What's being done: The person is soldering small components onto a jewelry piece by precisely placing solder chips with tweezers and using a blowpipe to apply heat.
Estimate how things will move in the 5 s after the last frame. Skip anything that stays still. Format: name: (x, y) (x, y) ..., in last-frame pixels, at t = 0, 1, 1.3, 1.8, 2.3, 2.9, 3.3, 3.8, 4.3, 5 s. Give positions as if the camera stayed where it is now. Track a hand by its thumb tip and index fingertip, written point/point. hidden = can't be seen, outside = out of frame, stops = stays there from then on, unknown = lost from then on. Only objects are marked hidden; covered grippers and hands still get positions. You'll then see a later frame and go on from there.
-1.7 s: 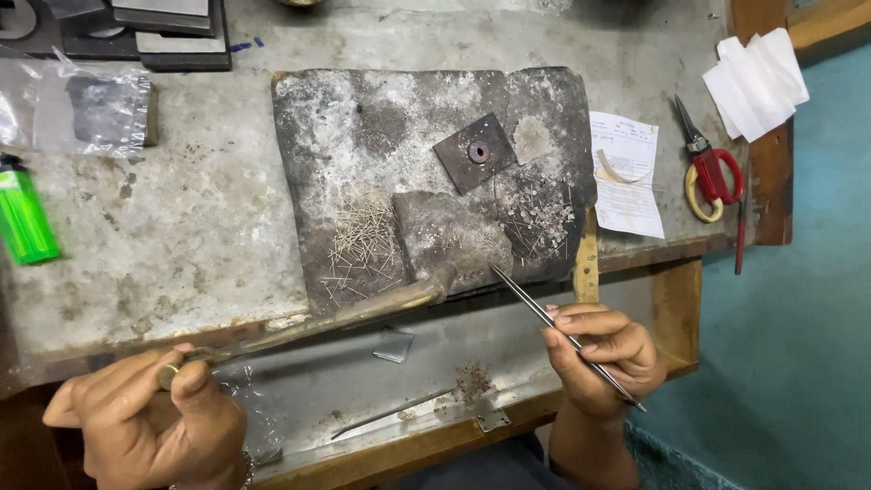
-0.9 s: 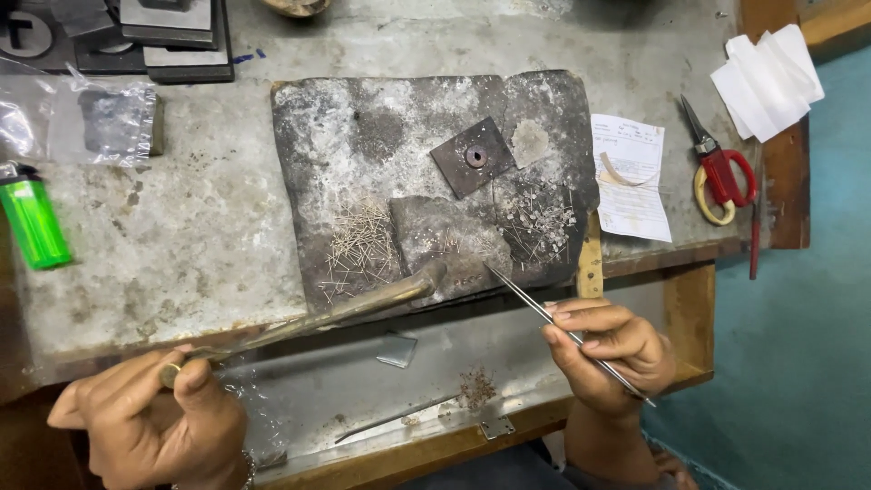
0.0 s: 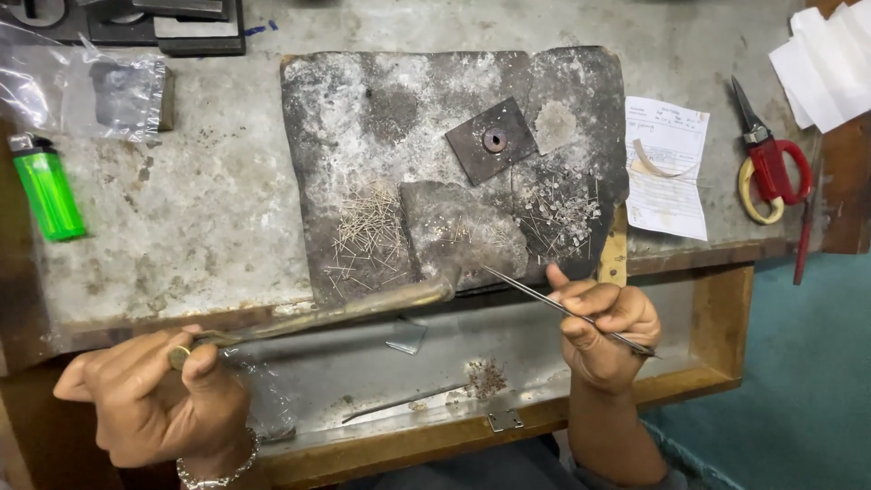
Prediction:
brass soldering torch: (324, 317) (334, 328) (337, 327) (337, 329) (341, 328) (343, 327) (332, 325) (317, 326) (305, 318) (304, 316)
steel tweezers: (570, 312) (564, 323) (564, 322) (564, 324) (565, 325) (564, 326) (562, 326) (558, 325) (570, 315) (551, 310)
left hand: (188, 338)/(181, 344) (193, 339)/(200, 352) (201, 344)/(196, 350) (193, 339)/(194, 353) (209, 346)/(203, 349) (216, 346)/(212, 344) (193, 334)/(193, 351) (189, 352)/(173, 361) (167, 345)/(162, 356) (169, 347)/(164, 354)
right hand: (571, 329)/(597, 327) (568, 346)/(596, 339) (566, 347)/(595, 338) (566, 348)/(594, 339) (566, 348)/(596, 341) (566, 348)/(596, 341) (566, 351)/(593, 343) (564, 352)/(592, 344) (565, 332)/(600, 325) (532, 320)/(564, 333)

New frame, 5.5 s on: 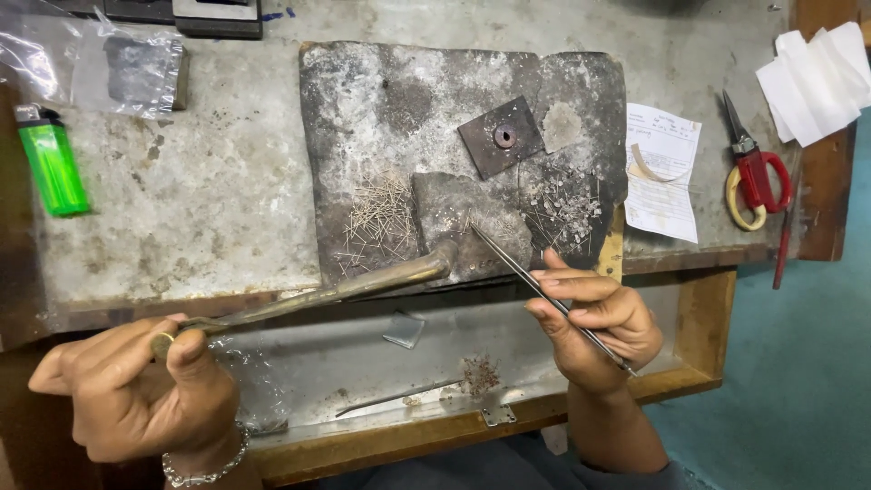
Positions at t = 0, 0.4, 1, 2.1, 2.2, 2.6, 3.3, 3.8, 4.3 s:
brass soldering torch: (310, 298) (324, 285) (340, 311) (346, 321) (347, 322) (346, 327) (346, 322) (346, 324) (326, 321)
steel tweezers: (553, 299) (579, 327) (574, 308) (564, 317) stops
left hand: (159, 316)/(164, 330) (173, 308)/(189, 325) (225, 328)/(209, 325) (217, 326)/(210, 329) (202, 318)/(223, 332) (224, 330)/(223, 346) (223, 323)/(224, 344) (219, 323)/(218, 339) (192, 346)/(176, 349)
right hand: (533, 310)/(563, 322) (558, 338)/(592, 344) (574, 328)/(603, 326) (568, 338)/(594, 334) stops

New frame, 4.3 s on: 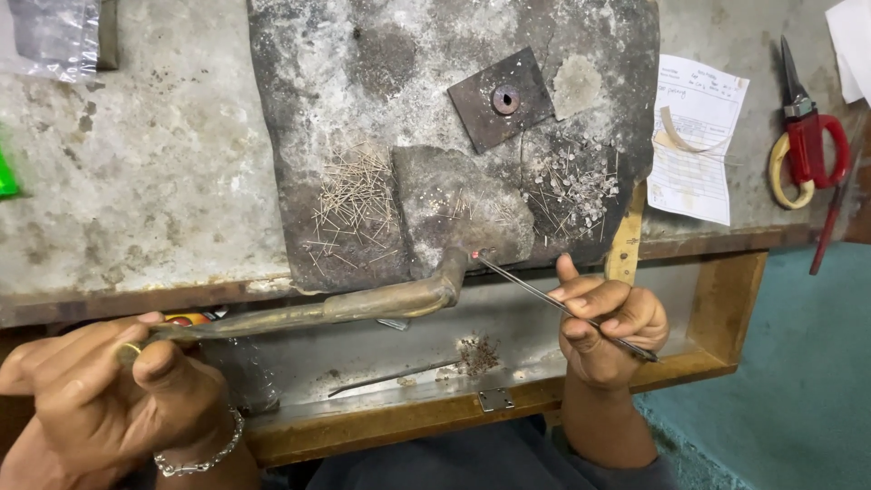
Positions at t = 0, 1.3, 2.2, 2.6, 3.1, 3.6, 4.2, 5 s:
brass soldering torch: (302, 314) (279, 306) (281, 294) (304, 292) (338, 310) (325, 316) (338, 314) (341, 314)
steel tweezers: (568, 310) (588, 311) (587, 314) (595, 316) (586, 311) stops
left hand: (142, 352)/(132, 349) (114, 351)/(118, 351) (120, 330)/(126, 334) (163, 322)/(160, 326) (189, 329)/(194, 326) (180, 347)/(168, 346) (185, 328)/(185, 326) (190, 331)/(184, 324)
right hand: (576, 335)/(606, 330) (569, 323)/(615, 330) (557, 321)/(600, 332) (592, 335)/(632, 339) (589, 331)/(621, 331) (585, 337)/(618, 333) stops

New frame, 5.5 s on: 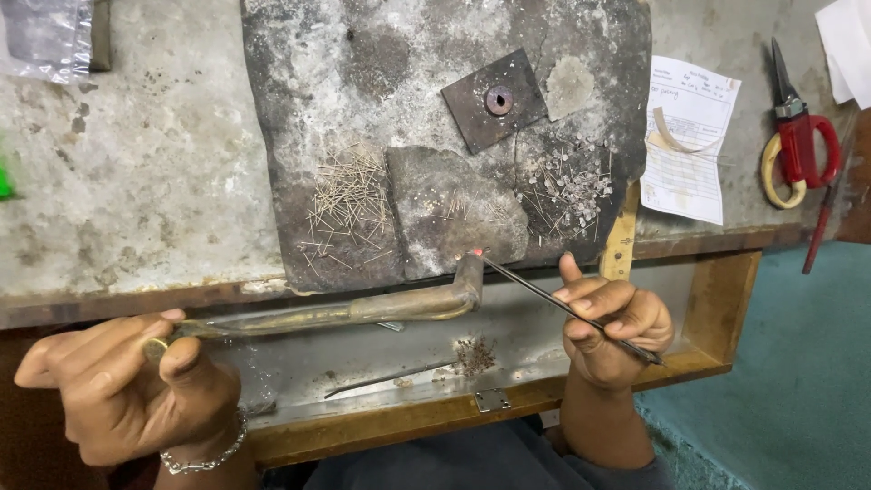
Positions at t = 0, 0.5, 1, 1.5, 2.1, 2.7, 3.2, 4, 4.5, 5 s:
brass soldering torch: (321, 316) (285, 312) (281, 314) (275, 308) (278, 307) (278, 301) (312, 292) (347, 305) (336, 313) (343, 308)
steel tweezers: (573, 310) (572, 310) (571, 309) (580, 302) (554, 307) (566, 321) (598, 308) (586, 307) (577, 308) (577, 309)
left hand: (170, 342)/(163, 335) (140, 357)/(155, 352) (129, 355)/(124, 341) (106, 352)/(114, 350) (114, 346)/(109, 351) (114, 340)/(113, 343) (171, 325)/(164, 327) (178, 312)/(195, 325) (200, 337)/(180, 331) (190, 324)/(196, 322)
right hand: (577, 336)/(611, 332) (577, 335)/(610, 332) (573, 338)/(609, 332) (558, 317)/(610, 322) (531, 310)/(578, 331) (534, 323)/(577, 340) (594, 324)/(628, 332) (585, 327)/(621, 333) (578, 330)/(614, 332) (576, 332)/(612, 332)

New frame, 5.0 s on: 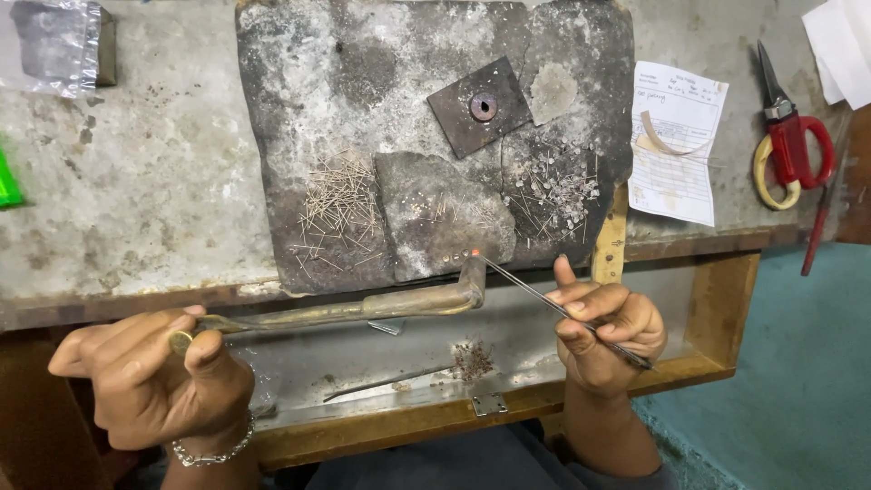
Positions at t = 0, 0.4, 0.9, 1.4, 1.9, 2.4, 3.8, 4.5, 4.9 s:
brass soldering torch: (335, 312) (337, 310) (337, 311) (299, 310) (288, 311) (287, 309) (260, 292) (271, 301) (284, 299)
steel tweezers: (566, 312) (566, 312) (566, 313) (565, 312) (564, 312) (562, 312) (527, 322) (571, 295) (562, 287)
left hand: (185, 325)/(192, 325) (192, 324)/(193, 327) (190, 319)/(200, 325) (138, 333)/(144, 343) (144, 349)/(129, 341) (138, 346)/(132, 346) (117, 344)/(110, 338) (118, 345)/(127, 342) (120, 324)/(136, 327)
right hand: (566, 335)/(600, 335) (566, 336)/(600, 336) (565, 336)/(600, 334) (568, 337)/(603, 336) (567, 338)/(601, 336) (561, 339)/(600, 338) (490, 308)/(532, 339) (564, 305)/(610, 315) (565, 299)/(598, 305)

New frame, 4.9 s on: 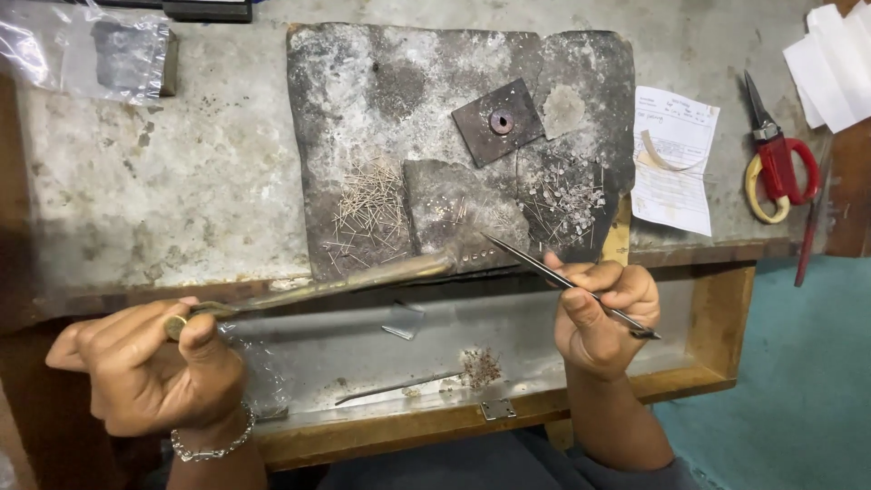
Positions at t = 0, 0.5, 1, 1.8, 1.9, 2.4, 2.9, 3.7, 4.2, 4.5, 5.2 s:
brass soldering torch: (316, 290) (317, 288) (334, 298) (335, 302) (331, 303) (329, 305) (329, 305) (332, 305) (329, 305) (314, 303) (298, 287)
steel tweezers: (572, 286) (571, 281) (567, 285) (564, 288) (564, 288) (564, 289) (564, 288) (564, 289) (564, 288) (565, 289) (561, 353)
left hand: (174, 304)/(182, 310) (194, 301)/(185, 308) (188, 307)/(198, 311) (193, 304)/(201, 311) (195, 314)/(191, 311) (186, 308)/(186, 309) (181, 307)/(191, 314) (197, 308)/(199, 310) (193, 310)/(201, 313) (185, 321)/(173, 322) (166, 306)/(160, 318)
right hand: (575, 296)/(605, 302) (569, 292)/(604, 296) (568, 295)/(599, 295) (566, 300)/(595, 296) (565, 299)/(594, 297) (566, 301)/(596, 299) (565, 301)/(596, 298) (566, 300)/(595, 297) (566, 301)/(595, 297) (567, 301)/(596, 297) (525, 354)/(561, 365)

